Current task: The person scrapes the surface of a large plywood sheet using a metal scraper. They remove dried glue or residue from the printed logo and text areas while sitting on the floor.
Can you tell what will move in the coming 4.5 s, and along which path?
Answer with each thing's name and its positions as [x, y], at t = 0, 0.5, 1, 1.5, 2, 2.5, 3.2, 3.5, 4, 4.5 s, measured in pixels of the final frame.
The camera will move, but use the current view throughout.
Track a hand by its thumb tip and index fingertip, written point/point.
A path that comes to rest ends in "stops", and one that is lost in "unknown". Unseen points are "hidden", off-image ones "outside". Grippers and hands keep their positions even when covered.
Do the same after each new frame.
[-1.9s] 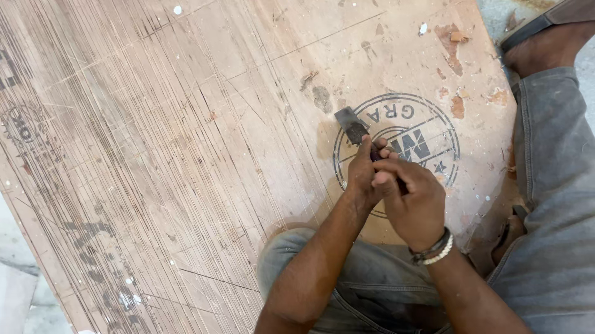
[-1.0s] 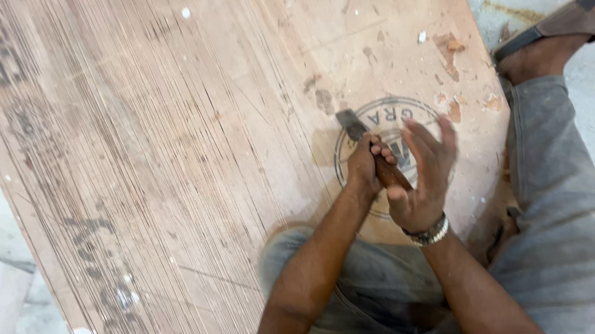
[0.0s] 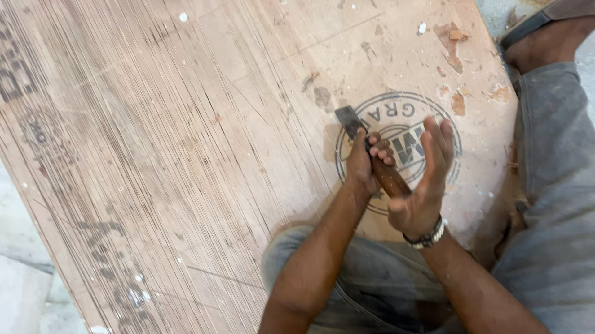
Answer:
metal chisel with wooden handle: [371, 152] [374, 154] [374, 151] [377, 160] [366, 155] [377, 163] [369, 150] [369, 162] [361, 156] [361, 152]
left hand: [359, 130]/[371, 145] [364, 128]/[374, 145] [362, 128]/[374, 145] [364, 137]/[377, 155] [356, 132]/[368, 145] [360, 133]/[383, 148] [364, 137]/[380, 149] [362, 149]/[379, 162] [354, 142]/[371, 155] [352, 132]/[367, 144]
right hand: [399, 199]/[426, 133] [425, 214]/[448, 150] [403, 188]/[425, 161] [397, 203]/[409, 171] [384, 191]/[383, 165] [395, 192]/[384, 186] [381, 200]/[394, 172] [388, 206]/[394, 188] [380, 196]/[382, 180] [373, 184]/[377, 170]

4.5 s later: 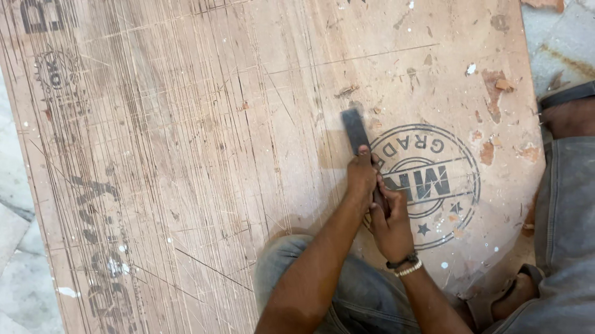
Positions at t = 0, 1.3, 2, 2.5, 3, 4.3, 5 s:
metal chisel with wooden handle: [367, 161] [385, 154] [367, 150] [362, 147] [368, 158] [374, 168] [375, 173]
left hand: [361, 140]/[374, 154] [376, 146]/[396, 162] [360, 145]/[381, 141] [350, 142]/[369, 149] [362, 156]/[378, 163] [371, 161]/[386, 172] [374, 164]/[386, 177]
right hand: [374, 194]/[381, 181] [373, 113]/[365, 126] [348, 200]/[352, 159] [354, 169]/[355, 156] [387, 175]/[374, 171] [397, 169]/[385, 188] [402, 178]/[392, 198]

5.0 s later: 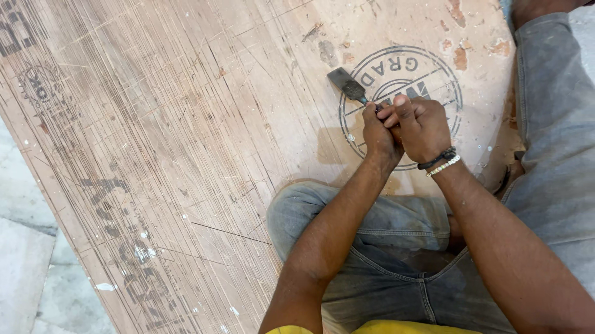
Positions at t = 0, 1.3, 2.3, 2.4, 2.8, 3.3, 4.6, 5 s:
metal chisel with wooden handle: [371, 106] [375, 96] [389, 77] [384, 71] [421, 81] [309, 73] [229, 162] [218, 168]
left hand: [370, 100]/[384, 110] [377, 102]/[395, 109] [389, 88]/[405, 94] [386, 76]/[399, 83] [395, 43]/[397, 49] [324, 88]/[307, 71] [171, 219]/[153, 230] [174, 218]/[155, 229]
right hand: [396, 98]/[391, 125] [405, 97]/[395, 120] [407, 84]/[401, 94] [399, 80]/[401, 86] [422, 69]/[414, 82] [329, 99]/[339, 99] [252, 168]/[238, 150] [242, 174]/[229, 158]

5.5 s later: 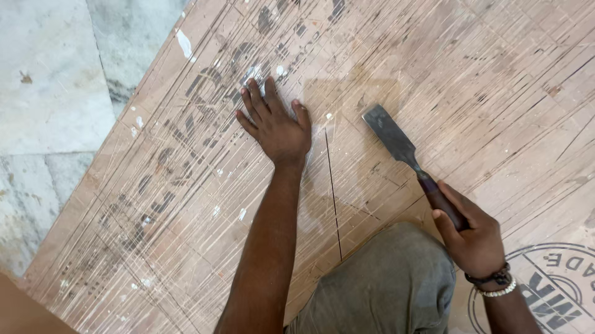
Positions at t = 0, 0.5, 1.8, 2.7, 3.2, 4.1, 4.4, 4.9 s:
metal chisel with wooden handle: [418, 172] [414, 167] [348, 173] [351, 159] [354, 165] [349, 179] [348, 170] [349, 169]
right hand: [436, 208]/[446, 178] [434, 211]/[439, 183] [327, 225]/[350, 188] [331, 215]/[352, 179] [334, 218]/[356, 183] stops

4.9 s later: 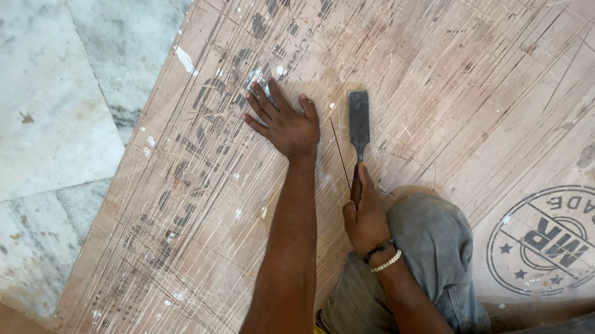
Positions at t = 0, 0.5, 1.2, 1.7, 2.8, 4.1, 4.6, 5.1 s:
metal chisel with wooden handle: [360, 156] [360, 147] [364, 157] [371, 161] [448, 95] outside [365, 25] [334, 98]
left hand: [300, 97]/[266, 82] [303, 98]/[269, 84] [304, 97]/[269, 82] [304, 96]/[270, 81] [306, 99]/[271, 85] [318, 92]/[283, 79] [309, 89]/[272, 74] [311, 94]/[285, 76]
right hand: [355, 206]/[367, 167] [351, 202]/[368, 163] [355, 200]/[371, 158] [359, 196]/[376, 157] [454, 148]/[460, 118] [469, 25]/[474, 2] [382, 64]/[383, 40] [353, 134]/[352, 108]

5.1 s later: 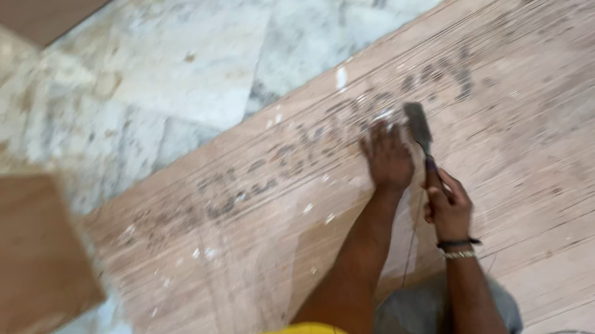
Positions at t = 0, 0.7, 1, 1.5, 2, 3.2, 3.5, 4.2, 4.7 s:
metal chisel with wooden handle: [428, 156] [295, 166] [295, 158] [309, 138] [358, 121] [359, 112] [359, 119] [352, 134] [352, 134]
left hand: [405, 146]/[392, 123] [251, 155]/[225, 146] [249, 154]/[225, 144] [252, 159]/[227, 149] [251, 155]/[225, 145] [254, 151]/[227, 141] stops
right hand: [430, 188]/[436, 170] [302, 192]/[308, 173] [303, 182]/[307, 162] [318, 175]/[325, 158] [355, 155]/[366, 138] [355, 126]/[370, 118] [353, 148]/[367, 135] [376, 176]/[370, 160] [400, 163]/[418, 142]

